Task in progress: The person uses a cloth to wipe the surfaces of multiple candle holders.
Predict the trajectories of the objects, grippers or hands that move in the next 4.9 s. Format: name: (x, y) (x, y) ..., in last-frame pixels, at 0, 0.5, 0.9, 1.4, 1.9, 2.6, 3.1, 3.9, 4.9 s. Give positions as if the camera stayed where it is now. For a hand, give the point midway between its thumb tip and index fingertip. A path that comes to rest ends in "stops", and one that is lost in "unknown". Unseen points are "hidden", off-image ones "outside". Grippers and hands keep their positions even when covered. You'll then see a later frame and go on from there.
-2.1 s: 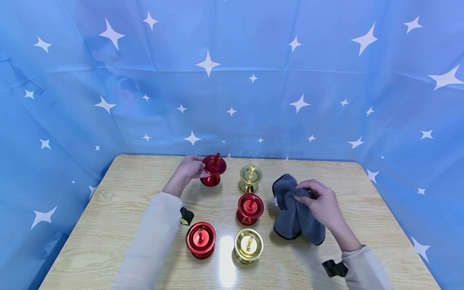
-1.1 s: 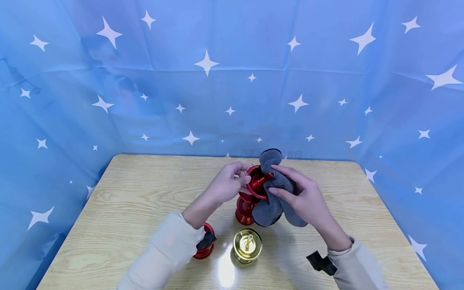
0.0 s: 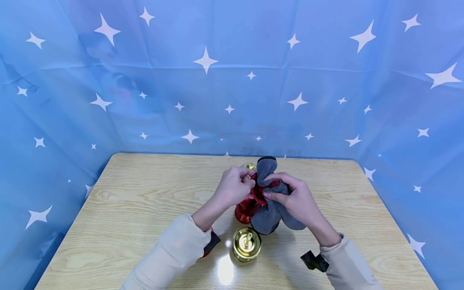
red metal candle holder: (257, 194) (259, 192) (260, 191) (258, 200) (260, 202) (263, 179) (260, 179) (265, 195) (255, 182)
dark gray cloth: (276, 198) (287, 197) (287, 197) (275, 203) (284, 205) (301, 187) (279, 193) (285, 203) (276, 207)
right hand: (270, 187) (282, 183) (283, 182) (272, 198) (278, 199) (303, 171) (282, 186) (285, 185) (281, 191)

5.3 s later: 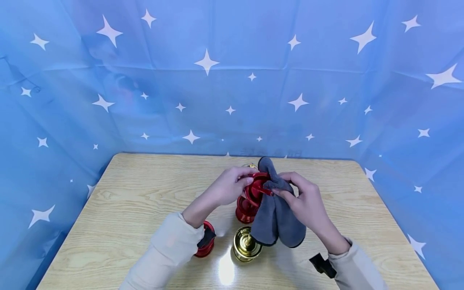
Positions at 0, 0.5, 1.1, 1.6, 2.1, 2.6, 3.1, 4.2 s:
red metal candle holder: (256, 188) (261, 180) (262, 192) (261, 178) (260, 190) (260, 190) (260, 187) (258, 175)
dark gray cloth: (278, 208) (278, 208) (280, 200) (279, 199) (280, 203) (283, 205) (279, 200) (276, 201)
left hand: (262, 175) (263, 183) (272, 176) (264, 179) (264, 180) (262, 179) (265, 179) (261, 165)
right hand: (281, 186) (288, 182) (282, 183) stops

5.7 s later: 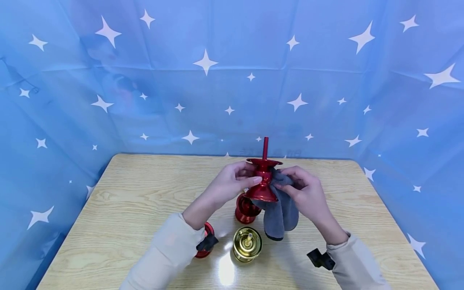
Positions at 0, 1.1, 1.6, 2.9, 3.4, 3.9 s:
red metal candle holder: (263, 177) (260, 181) (261, 181) (266, 180) (248, 166) (216, 170)
dark gray cloth: (281, 205) (278, 209) (280, 204) (287, 203) (284, 195) (298, 202)
left hand: (266, 176) (269, 179) (266, 177) (268, 169) (245, 158) (216, 166)
right hand: (284, 180) (285, 186) (288, 184) (291, 183) (295, 180) (308, 184)

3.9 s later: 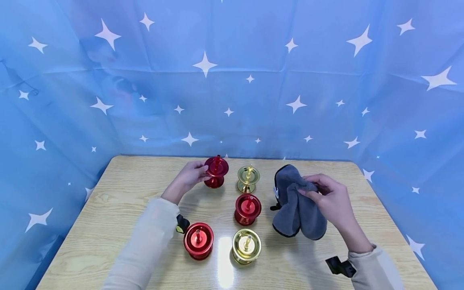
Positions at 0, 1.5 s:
dark gray cloth: (297, 204) (308, 206)
left hand: (215, 168) (207, 174)

